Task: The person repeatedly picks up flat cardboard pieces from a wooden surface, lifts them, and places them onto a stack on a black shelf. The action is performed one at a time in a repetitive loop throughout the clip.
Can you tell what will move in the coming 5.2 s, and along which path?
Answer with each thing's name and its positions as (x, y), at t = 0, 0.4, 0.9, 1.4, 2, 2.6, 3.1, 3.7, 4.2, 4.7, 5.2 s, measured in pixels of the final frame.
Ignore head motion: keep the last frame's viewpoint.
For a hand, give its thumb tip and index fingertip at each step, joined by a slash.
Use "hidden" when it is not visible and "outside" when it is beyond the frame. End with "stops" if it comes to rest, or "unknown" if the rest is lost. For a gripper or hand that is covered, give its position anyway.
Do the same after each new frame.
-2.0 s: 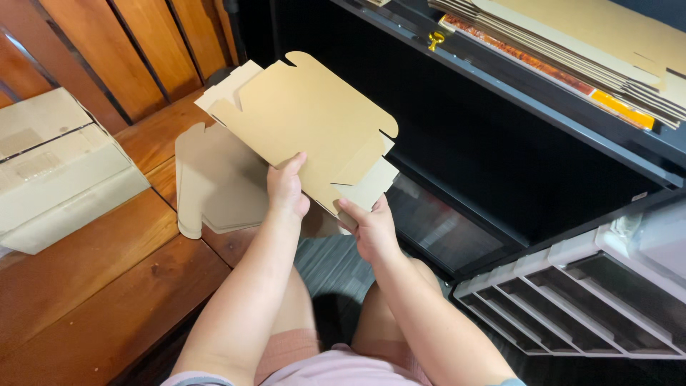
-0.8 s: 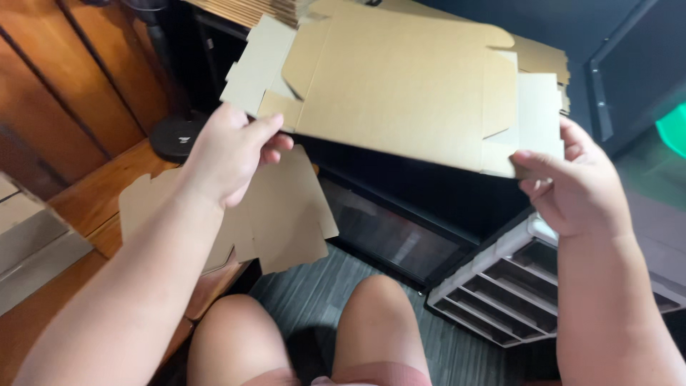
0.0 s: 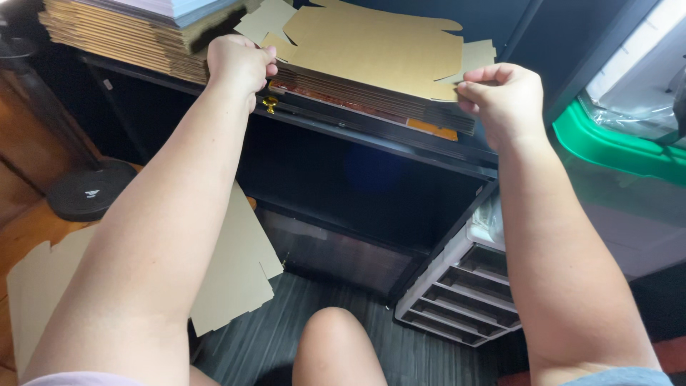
flat die-cut cardboard box blank: (370, 49) (371, 58) (366, 64) (354, 100) stops
flat die-cut cardboard box blank: (220, 263) (220, 263) (220, 263) (220, 263) (220, 263) (220, 263) (121, 278) (117, 278) (115, 278) (122, 276) (125, 275)
left hand: (271, 49)/(268, 59) (282, 54)/(274, 62) (282, 59)/(273, 73) (264, 74)/(215, 58) (61, 294)/(29, 291) (44, 372)/(8, 368) (59, 366)/(11, 364) (58, 366)/(12, 363) (55, 366)/(15, 364) (55, 366)/(21, 362) (49, 365)/(28, 360)
right hand: (457, 84)/(467, 79) (451, 89)/(457, 86) (448, 97)/(459, 96) (434, 76)/(449, 56) (295, 208)/(296, 200) (284, 258)/(286, 249) (272, 268)/(280, 255) (272, 268)/(280, 254) (272, 266)/(279, 254) (276, 260)/(281, 248) (277, 259)/(285, 251)

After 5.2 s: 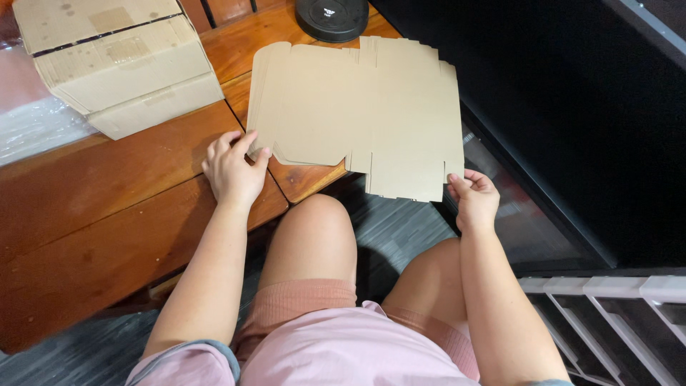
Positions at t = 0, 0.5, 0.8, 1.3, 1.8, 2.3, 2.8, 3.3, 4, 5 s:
flat die-cut cardboard box blank: (359, 112) (369, 113) (376, 116) (381, 116) (377, 111) (348, 115) (346, 111) (375, 109) (392, 101) (352, 48)
left hand: (266, 149)/(254, 137) (271, 154)/(256, 137) (281, 156)/(278, 142) (282, 156)/(280, 141) (281, 157)/(280, 142) (280, 157)/(281, 142) (280, 157)/(281, 143) (306, 101)/(292, 96) (338, 80)/(328, 71) (324, 75)/(303, 88)
right hand: (451, 173)/(461, 170) (468, 173)/(472, 173) (478, 176)/(482, 175) (522, 166)/(485, 150) (501, 120)/(440, 108) (388, 138)/(399, 130) (379, 141)/(387, 125) (424, 154)/(429, 132) (520, 146)/(463, 137) (408, 141)/(442, 109)

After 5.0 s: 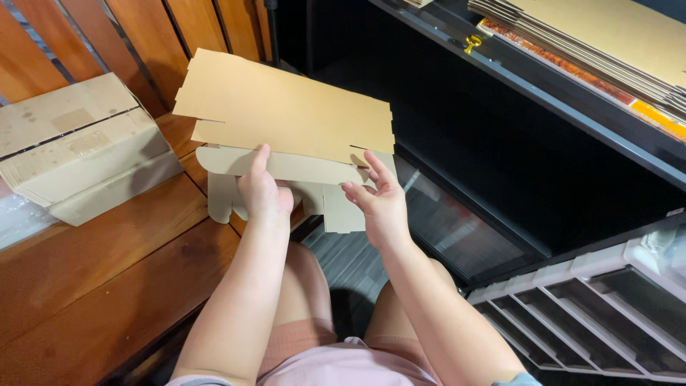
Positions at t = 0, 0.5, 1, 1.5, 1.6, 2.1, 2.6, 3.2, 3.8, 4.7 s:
flat die-cut cardboard box blank: (289, 118) (306, 119) (402, 68) outside outside outside (628, 8) (622, 19) (622, 23) (623, 48)
left hand: (268, 143)/(253, 156) (259, 121)/(242, 135) (310, 122)/(299, 83) outside outside outside (536, 1)/outside (532, 11)/outside (532, 10)/outside (274, 183)/(262, 170)
right hand: (347, 185)/(370, 155) (358, 180)/(379, 146) (486, 159)/(517, 113) outside outside outside outside outside (684, 90)/outside (413, 180)/(416, 174)

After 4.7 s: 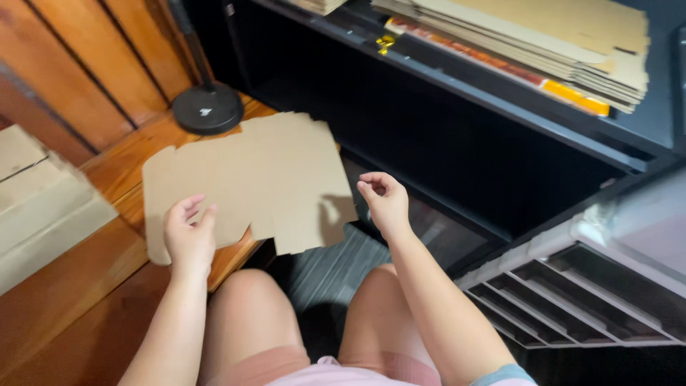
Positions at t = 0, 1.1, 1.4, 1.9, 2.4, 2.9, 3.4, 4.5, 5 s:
flat die-cut cardboard box blank: (255, 184) (253, 183) (253, 183) (252, 183) (251, 182) (255, 182) (252, 180) (255, 178) (291, 161)
left hand: (215, 209)/(200, 197) (167, 252)/(152, 241) (167, 251)/(152, 242) (176, 245)/(154, 239) (171, 247)/(151, 240) (160, 232)/(150, 230) (156, 227)/(144, 216) (164, 192)/(166, 182) (274, 178)/(283, 188)
right hand: (361, 184)/(363, 178) (351, 207)/(359, 202) (356, 206)/(361, 202) (357, 206)/(361, 202) (357, 207)/(361, 202) (357, 207)/(361, 198) (362, 206)/(362, 196) (338, 214)/(360, 190) (343, 216)/(361, 191)

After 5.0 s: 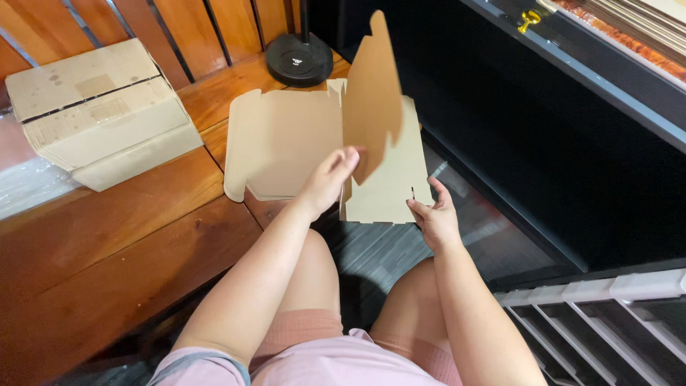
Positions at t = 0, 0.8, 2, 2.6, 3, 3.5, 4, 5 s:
flat die-cut cardboard box blank: (375, 134) (395, 147) (359, 110) (391, 99) (548, 53) outside outside outside
left hand: (361, 148)/(363, 159) (368, 150)/(367, 157) (358, 124)/(339, 120) (281, 104)/(290, 101) (380, 80)/(369, 92) outside outside outside
right hand: (407, 201)/(429, 180) (415, 200)/(433, 177) (399, 189)/(417, 181) (471, 192)/(494, 171) outside outside outside outside

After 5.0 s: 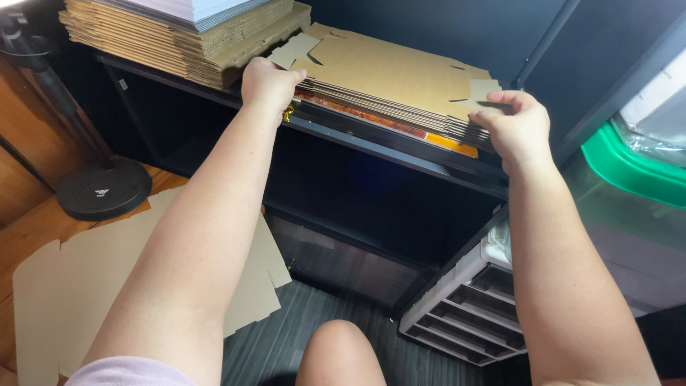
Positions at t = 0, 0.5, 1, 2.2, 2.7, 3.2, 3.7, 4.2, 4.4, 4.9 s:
flat die-cut cardboard box blank: (386, 71) (387, 85) (387, 85) hidden hidden hidden hidden hidden hidden hidden
flat die-cut cardboard box blank: (238, 273) (238, 273) (238, 273) (100, 291) (99, 292) (102, 292) (115, 286) (131, 280) (139, 276) (133, 279)
left hand: (302, 72)/(285, 77) (273, 121)/(231, 93) (84, 318)/(63, 316) (59, 365)/(34, 357) (61, 366)/(32, 358) (64, 364)/(35, 356) (75, 362)/(52, 350) (87, 361)/(75, 343) (88, 360)/(84, 339) (85, 359)/(86, 339)
right hand: (472, 113)/(488, 99) (500, 90)/(527, 76) (305, 231)/(308, 224) (279, 268)/(288, 255) (274, 269)/(285, 251) (268, 279)/(287, 249) (282, 271)/(299, 244) (293, 267)/(308, 242) (299, 264)/(312, 242) (300, 260)/(305, 241)

